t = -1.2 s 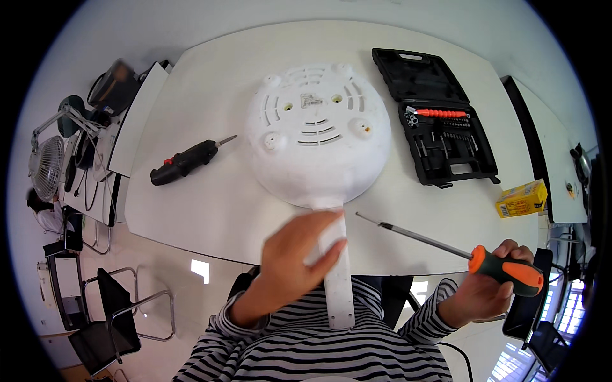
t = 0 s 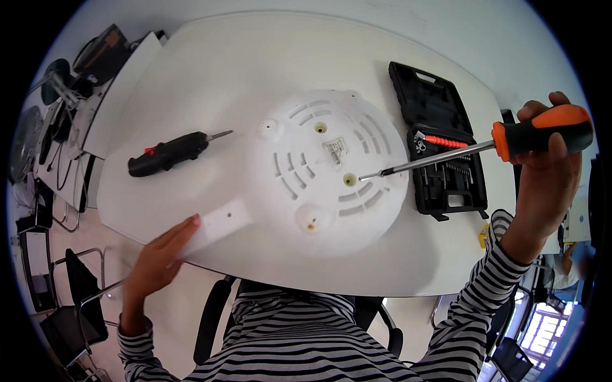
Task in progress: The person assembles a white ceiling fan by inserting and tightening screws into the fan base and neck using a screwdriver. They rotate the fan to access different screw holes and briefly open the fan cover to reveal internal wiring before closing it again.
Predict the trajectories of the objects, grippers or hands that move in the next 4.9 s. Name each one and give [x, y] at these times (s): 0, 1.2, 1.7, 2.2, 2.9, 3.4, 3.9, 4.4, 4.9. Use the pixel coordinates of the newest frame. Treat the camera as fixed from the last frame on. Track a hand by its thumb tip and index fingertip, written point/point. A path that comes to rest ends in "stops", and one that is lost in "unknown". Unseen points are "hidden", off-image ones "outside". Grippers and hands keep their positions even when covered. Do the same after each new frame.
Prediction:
orange and black screwdriver: [499, 142] [450, 127] [426, 113] [418, 135] [416, 175] [408, 200] [407, 190] [369, 224] [379, 178]
small silver screw: [368, 177] [345, 190] hidden hidden hidden hidden hidden hidden hidden
left hand: [178, 258]/[196, 221] [232, 212]/[221, 178] [233, 207]/[223, 174] [235, 206]/[224, 174] [241, 211]/[227, 176] stops
right hand: [551, 134]/[541, 89] [511, 97]/[491, 50] [482, 79]/[466, 30] [474, 111]/[469, 39] [458, 194]/[481, 61] [445, 235]/[481, 102] [449, 219]/[482, 77] [415, 240]/[424, 156] [437, 171]/[423, 73]

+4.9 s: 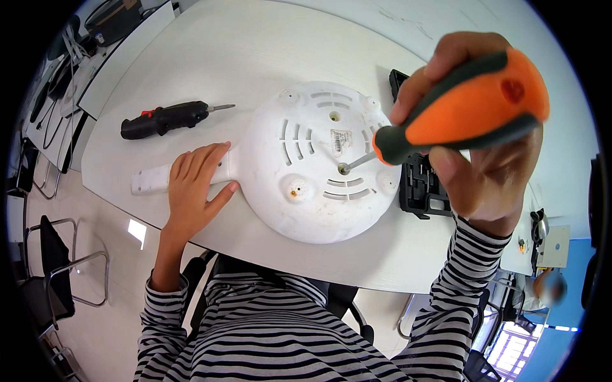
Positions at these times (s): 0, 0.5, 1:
orange and black screwdriver: [392, 144] [394, 127] [393, 134]
right hand: [439, 147]/[439, 68] [415, 122]/[442, 35] [420, 143]/[449, 69]

